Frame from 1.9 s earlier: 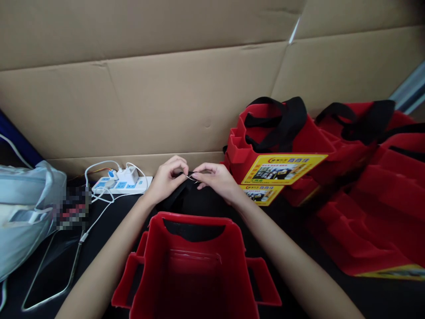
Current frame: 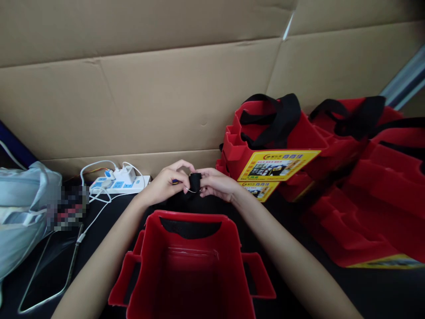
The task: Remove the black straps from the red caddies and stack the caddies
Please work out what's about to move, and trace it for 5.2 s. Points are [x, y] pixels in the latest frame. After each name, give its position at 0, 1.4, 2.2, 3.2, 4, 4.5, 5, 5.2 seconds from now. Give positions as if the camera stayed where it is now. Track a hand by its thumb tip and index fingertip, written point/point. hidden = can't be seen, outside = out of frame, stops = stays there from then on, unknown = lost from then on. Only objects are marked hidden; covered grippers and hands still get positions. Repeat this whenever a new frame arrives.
black strap with metal rings: [194, 184] [193, 175] [185, 181] [183, 186] [188, 181] [197, 180] [197, 180] [193, 180]
left hand: [189, 185]/[185, 193] [179, 186]/[177, 191] [182, 179]/[182, 179] [183, 174]/[182, 173] [188, 172]/[189, 175] [194, 182]/[192, 176] [193, 183]/[191, 174] [188, 180]/[188, 175]
right hand: [193, 186]/[191, 179] [207, 153]/[211, 157] [185, 181]/[186, 174] [187, 171]/[186, 169] [189, 172]/[192, 176] [193, 176]/[200, 174] [190, 179]/[190, 169] [190, 177]/[187, 170]

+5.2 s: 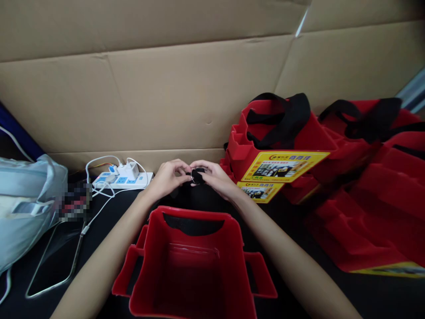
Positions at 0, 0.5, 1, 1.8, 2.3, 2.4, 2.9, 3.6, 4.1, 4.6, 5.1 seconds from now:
black strap with metal rings: [197, 178] [195, 176] [188, 170] [190, 187] [193, 180] [193, 176] [196, 170] [198, 169] [197, 172] [200, 177] [193, 184]
left hand: [192, 177]/[191, 173] [187, 174]/[189, 173] [181, 167]/[176, 166] [175, 188]/[164, 189] [192, 184]/[187, 180] [192, 181]/[188, 177] [196, 174]/[192, 166] [196, 171]/[192, 171] [192, 174]/[189, 175] [196, 175]/[191, 175] [193, 181]/[191, 186]
right hand: [193, 174]/[191, 167] [189, 183]/[190, 169] [192, 177]/[200, 167] [199, 194]/[191, 188] [198, 187]/[187, 175] [198, 185]/[188, 169] [201, 171]/[198, 159] [197, 168]/[190, 161] [196, 176]/[194, 164] [198, 174]/[197, 175] [198, 176]/[203, 184]

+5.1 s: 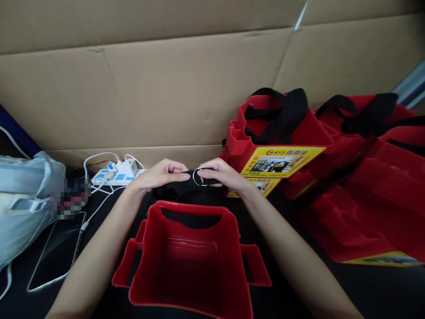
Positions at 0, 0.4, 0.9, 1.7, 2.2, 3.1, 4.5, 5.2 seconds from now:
red plastic caddy with yellow label: [191, 258] [191, 258] [191, 258] [191, 258] [191, 258] [191, 258] [282, 223] [284, 216]
black strap with metal rings: [191, 180] [190, 178] [186, 161] [194, 214] [188, 245] [193, 245] [300, 215] [300, 215]
left hand: [191, 177]/[189, 182] [193, 180]/[188, 184] [175, 154]/[177, 155] [178, 270]/[186, 277] [151, 214]/[159, 194] [178, 235]/[182, 241] [254, 231]/[243, 187] [199, 242]/[197, 211]
right hand: [196, 172]/[201, 179] [196, 175]/[199, 182] [200, 174]/[201, 174] [220, 268]/[209, 274] [253, 225]/[243, 197] [206, 251]/[194, 237] [340, 255]/[317, 245] [221, 278]/[205, 249]

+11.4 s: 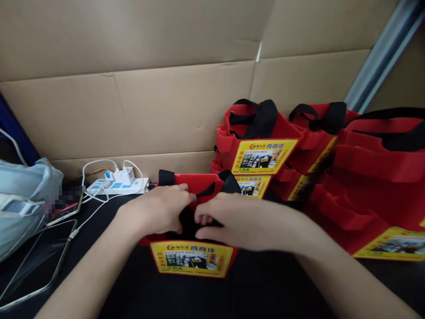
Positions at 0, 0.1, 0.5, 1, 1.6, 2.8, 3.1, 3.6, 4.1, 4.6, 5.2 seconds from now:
red plastic caddy with yellow label: [194, 230] [194, 230] [194, 230] [196, 220] stops
black strap with metal rings: [191, 217] [197, 219] [196, 193] [224, 158] [175, 156] [192, 191] [179, 170] [191, 185] [185, 178] [167, 171] [176, 165]
left hand: [180, 222]/[193, 212] [176, 226]/[191, 217] [182, 208]/[196, 189] [219, 226]/[208, 200] [160, 138]/[167, 139] [188, 200]/[181, 196] [159, 164]/[153, 170] [190, 175]/[183, 179] [178, 186]/[177, 185] [184, 197]/[194, 169] [154, 157]/[156, 165]
right hand: [201, 232]/[201, 230] [215, 227]/[208, 223] [203, 179]/[197, 180] [240, 120]/[242, 125] [183, 194]/[172, 180] [191, 178]/[190, 208] [201, 164]/[195, 182] [187, 188]/[186, 177] [196, 182]/[198, 172] [195, 174]/[193, 166] [217, 169]/[208, 161]

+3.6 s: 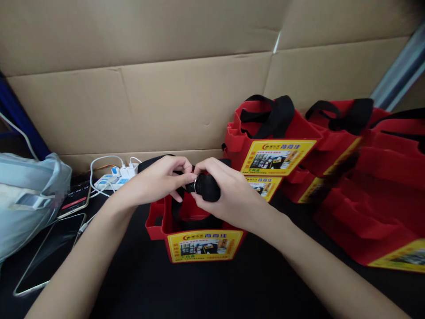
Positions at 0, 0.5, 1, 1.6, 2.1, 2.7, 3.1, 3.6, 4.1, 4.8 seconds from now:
red plastic caddy with yellow label: [201, 223] [201, 223] [201, 223] [201, 223] [201, 223] [201, 223] [200, 213] [199, 215] [201, 221] [205, 215]
black strap with metal rings: [201, 186] [195, 179] [176, 172] [186, 165] [180, 174] [155, 140] [195, 227] [198, 223] [174, 212] [148, 199]
left hand: [200, 175]/[192, 179] [188, 188]/[186, 186] [194, 199]/[205, 170] [162, 155]/[164, 164] [134, 159]/[134, 174] [105, 119]/[101, 111] [182, 170]/[187, 172] [179, 182]/[193, 182] unknown
right hand: [196, 189]/[195, 178] [206, 183]/[207, 173] [205, 175]/[202, 166] [230, 171]/[220, 162] [215, 172]/[214, 182] [223, 184]/[210, 186] [216, 190]/[190, 180] [197, 183]/[193, 175] [198, 193]/[189, 191] [211, 200]/[213, 202]

